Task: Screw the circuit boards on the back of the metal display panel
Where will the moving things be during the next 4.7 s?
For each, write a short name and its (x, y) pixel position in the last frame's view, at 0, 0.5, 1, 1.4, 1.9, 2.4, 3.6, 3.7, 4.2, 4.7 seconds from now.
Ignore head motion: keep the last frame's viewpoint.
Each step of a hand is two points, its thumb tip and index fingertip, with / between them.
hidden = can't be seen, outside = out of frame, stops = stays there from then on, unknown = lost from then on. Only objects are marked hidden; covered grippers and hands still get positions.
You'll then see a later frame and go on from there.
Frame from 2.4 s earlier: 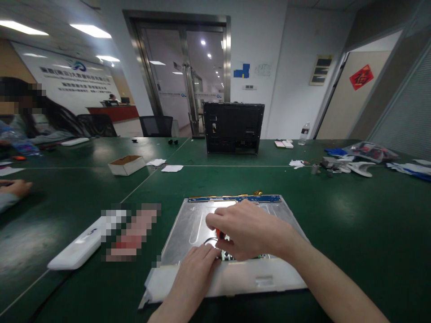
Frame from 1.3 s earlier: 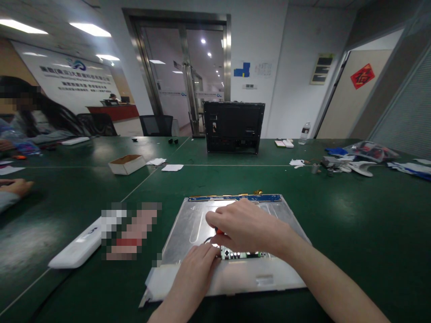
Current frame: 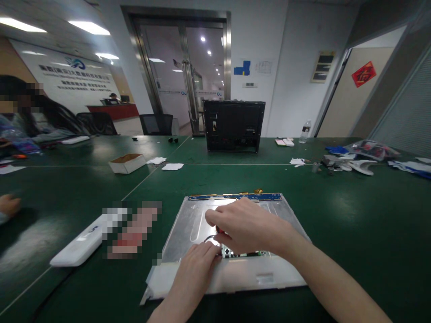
orange-handled screwdriver: (220, 231) (221, 229) (219, 231) (219, 230) (224, 223) (232, 213) (265, 192) stops
left hand: (215, 256)/(221, 255) (215, 256)/(220, 258) (215, 256)/(222, 256) (215, 257)/(221, 257) (214, 256)/(221, 258) (216, 260)/(220, 257) (211, 212)/(216, 216) (218, 209)/(221, 213) (252, 225)/(253, 227) (256, 228)/(255, 226)
right hand: (219, 236)/(216, 229) (218, 234)/(218, 225) (222, 232)/(218, 229) (219, 233)/(218, 228) (222, 230)/(222, 224) (228, 220)/(230, 211) (271, 195)/(269, 195) stops

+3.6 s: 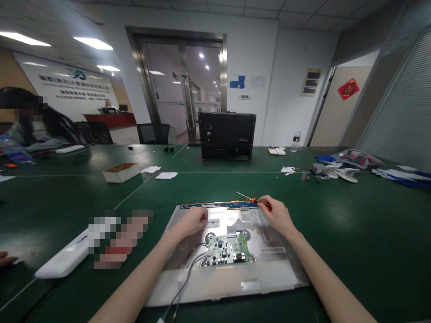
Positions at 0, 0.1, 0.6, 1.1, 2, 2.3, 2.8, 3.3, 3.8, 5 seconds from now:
orange-handled screwdriver: (255, 200) (255, 199) (258, 199) (257, 201) (270, 197) (264, 194) (254, 208) (251, 210) (251, 210) (248, 210)
left hand: (203, 221)/(207, 225) (209, 217)/(212, 221) (242, 234)/(243, 235) (246, 236)/(245, 234) stops
right hand: (260, 204)/(258, 203) (260, 202)/(258, 202) (262, 203)/(260, 201) (262, 205)/(260, 203) (266, 198)/(272, 194) (264, 185)/(267, 178) (253, 205)/(255, 191) (248, 209)/(250, 195) (249, 209)/(250, 195) (248, 214)/(246, 196)

